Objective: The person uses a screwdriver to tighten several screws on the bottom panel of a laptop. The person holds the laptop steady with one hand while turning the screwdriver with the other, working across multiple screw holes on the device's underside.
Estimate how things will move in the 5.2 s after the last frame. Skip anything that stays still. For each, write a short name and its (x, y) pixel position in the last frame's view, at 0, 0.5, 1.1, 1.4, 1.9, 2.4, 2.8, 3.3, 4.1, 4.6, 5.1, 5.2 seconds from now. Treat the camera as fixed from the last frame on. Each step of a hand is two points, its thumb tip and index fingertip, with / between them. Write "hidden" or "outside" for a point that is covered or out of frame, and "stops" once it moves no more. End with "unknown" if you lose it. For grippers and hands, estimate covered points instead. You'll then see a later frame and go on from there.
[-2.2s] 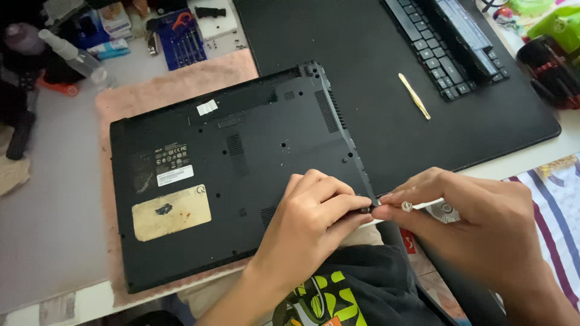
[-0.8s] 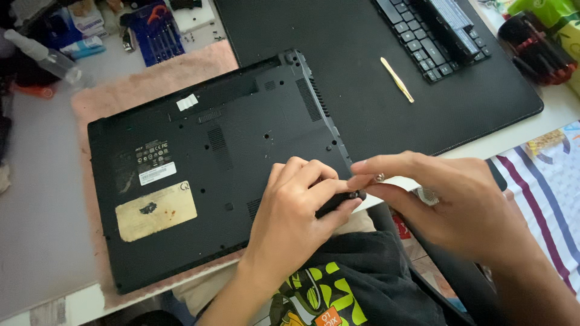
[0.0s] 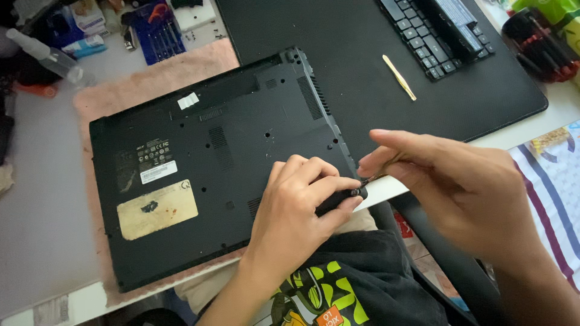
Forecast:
thin silver precision screwdriver: (382, 169) (378, 175) (374, 179) (371, 181) (370, 175) (374, 175) (376, 173) (383, 159) (314, 165) (302, 168) (289, 171) (294, 172)
small shiny metal magnet: (354, 192) (352, 193) (354, 194) (355, 193) (355, 192) (356, 193) (357, 192) (335, 177) (261, 176) hidden hidden hidden
left hand: (360, 198)/(356, 184) (359, 201)/(350, 189) (359, 202)/(350, 188) (360, 202)/(357, 187) (361, 202)/(355, 186) (362, 200)/(357, 184) (362, 200)/(352, 186) (344, 186)/(348, 174) (268, 187)/(261, 175) (262, 186)/(261, 164) (285, 188)/(281, 172) (288, 186)/(282, 173)
right hand: (391, 164)/(371, 134) (381, 174)/(370, 157) (390, 186)/(353, 182) (368, 183)/(357, 165) (369, 181)/(355, 147) (373, 179)/(360, 140) (381, 171)/(360, 143) (375, 166)/(390, 140) (309, 167)/(321, 161) (305, 169)/(298, 166) (288, 174)/(277, 153) (292, 168)/(283, 145)

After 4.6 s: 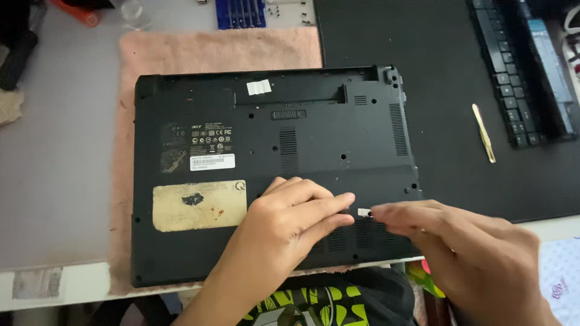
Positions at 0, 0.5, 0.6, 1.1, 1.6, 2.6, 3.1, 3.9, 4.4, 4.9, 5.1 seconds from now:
thin silver precision screwdriver: (406, 219) (393, 218) (398, 221) (412, 222) (423, 220) (431, 215) (458, 222) (493, 196) (502, 189) (500, 193) (505, 193)
small shiny metal magnet: hidden hidden hidden (373, 215) (373, 218) (381, 218) (390, 222) (374, 201) (423, 181) stops
left hand: (347, 220)/(353, 195) (369, 227)/(369, 209) (369, 225)/(370, 210) (373, 227)/(381, 201) (378, 233)/(388, 202) (378, 228)/(384, 216) (388, 232)/(388, 223) (377, 209)/(383, 199) (424, 189)/(420, 180) (424, 173)/(416, 177) (420, 176)/(418, 168)
right hand: (403, 217)/(397, 212) (386, 219)/(388, 195) (391, 213)/(401, 190) (401, 221)/(402, 202) (401, 218)/(412, 198) (415, 216)/(425, 197) (444, 219)/(467, 196) (497, 190)/(535, 179) (505, 181)/(535, 181) (493, 189)/(531, 180) (496, 189)/(529, 183)

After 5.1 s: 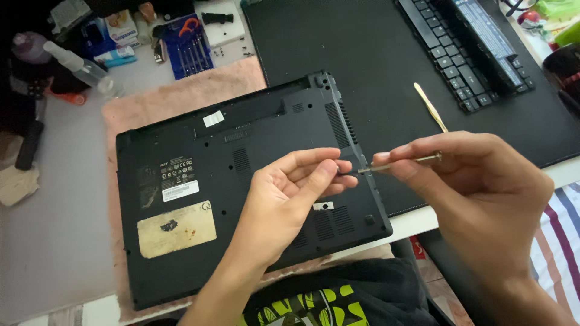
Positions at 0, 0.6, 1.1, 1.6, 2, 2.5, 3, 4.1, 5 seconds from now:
thin silver precision screwdriver: (401, 164) (385, 161) (370, 164) (381, 163) (368, 163) (375, 160) (370, 151) (379, 154) (383, 151)
small shiny metal magnet: (342, 172) (343, 171) (339, 172) (347, 175) (351, 176) hidden hidden (356, 168) (359, 172)
left hand: (333, 166)/(342, 158) (342, 178)/(348, 161) (342, 180)/(344, 151) (348, 180)/(351, 169) (349, 180)/(352, 167) (354, 176)/(354, 166) (352, 173)/(353, 164) (352, 174)/(356, 164) (357, 179)/(362, 167)
right hand: (395, 162)/(416, 151) (373, 161)/(388, 149) (370, 154)/(365, 158) (369, 157)/(375, 132) (376, 163)/(359, 139) (369, 159)/(380, 138) (385, 152)/(364, 137) (371, 152)/(380, 132) (378, 156)/(383, 120)

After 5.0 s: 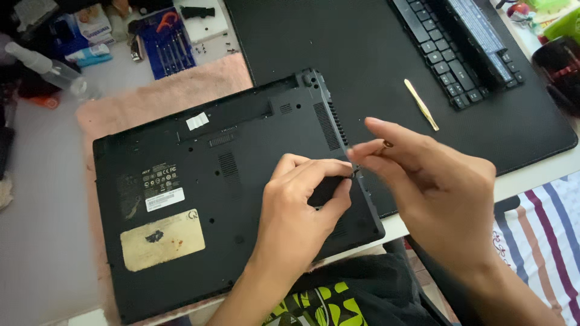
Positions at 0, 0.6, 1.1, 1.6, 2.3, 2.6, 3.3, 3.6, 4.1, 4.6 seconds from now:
right hand: (368, 160)/(373, 124) (385, 149)/(372, 118) (356, 157)/(364, 134) (358, 161)/(365, 132) (371, 157)/(358, 128) (377, 155)/(364, 119) (367, 164)/(356, 128) (354, 168)/(358, 142) (362, 168)/(347, 151) (374, 161)/(351, 132)

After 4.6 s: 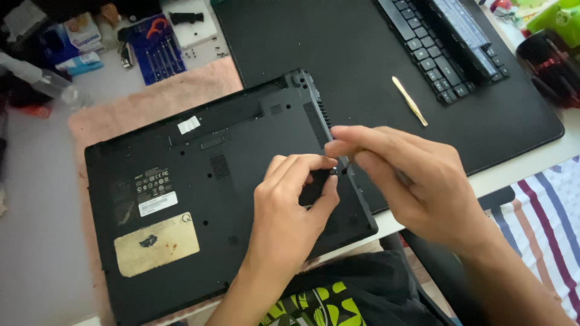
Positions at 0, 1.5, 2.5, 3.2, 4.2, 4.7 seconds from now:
thin silver precision screwdriver: (352, 156) (361, 154) (357, 149) (375, 142) (391, 145) (375, 150)
small shiny metal magnet: (333, 171) (336, 165) (335, 165) (348, 167) (344, 165) (340, 168)
left hand: (331, 179)/(334, 170) (335, 169)/(335, 162) (333, 168)/(335, 161) (345, 174)/(351, 161) (344, 176)/(344, 167) (339, 176)/(340, 166)
right hand: (361, 157)/(337, 130) (353, 152)/(369, 141) (371, 148)/(355, 129) (384, 140)/(375, 118) (391, 146)/(401, 107) (366, 153)/(375, 129)

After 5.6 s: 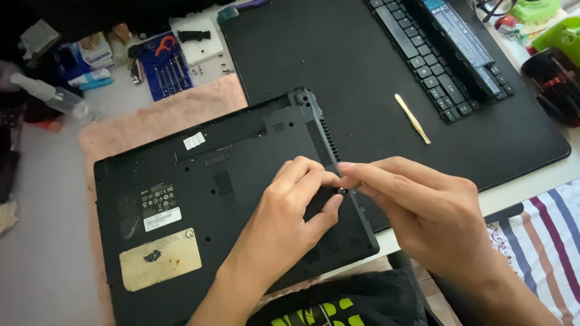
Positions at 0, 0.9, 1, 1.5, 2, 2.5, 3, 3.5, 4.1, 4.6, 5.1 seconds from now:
thin silver precision screwdriver: (358, 185) (361, 177) (359, 174) (394, 165) (440, 159) (436, 159) (375, 178) (357, 181) (362, 171) (385, 160) (381, 173)
small shiny metal magnet: (341, 190) (341, 190) (344, 190) (347, 189) (352, 188) (356, 192) (322, 183) (320, 185) (329, 197) (336, 207) (335, 190)
left hand: (339, 198)/(341, 186) (343, 197)/(340, 188) (344, 199)/(343, 188) (348, 197)/(347, 187) (349, 198)/(350, 189) (351, 198)/(349, 193) (322, 194)/(329, 174) (322, 192)/(324, 180) (325, 211)/(332, 202) (329, 209)/(335, 203) (333, 199)/(338, 183)
right hand: (361, 183)/(345, 168) (341, 185)/(348, 160) (348, 177)/(351, 139) (371, 178)/(373, 167) (423, 154)/(431, 151) (417, 156)/(425, 155) (361, 176)/(366, 174) (359, 181)/(338, 163) (365, 171)/(357, 148) (394, 163)/(389, 137) (386, 174)/(405, 153)

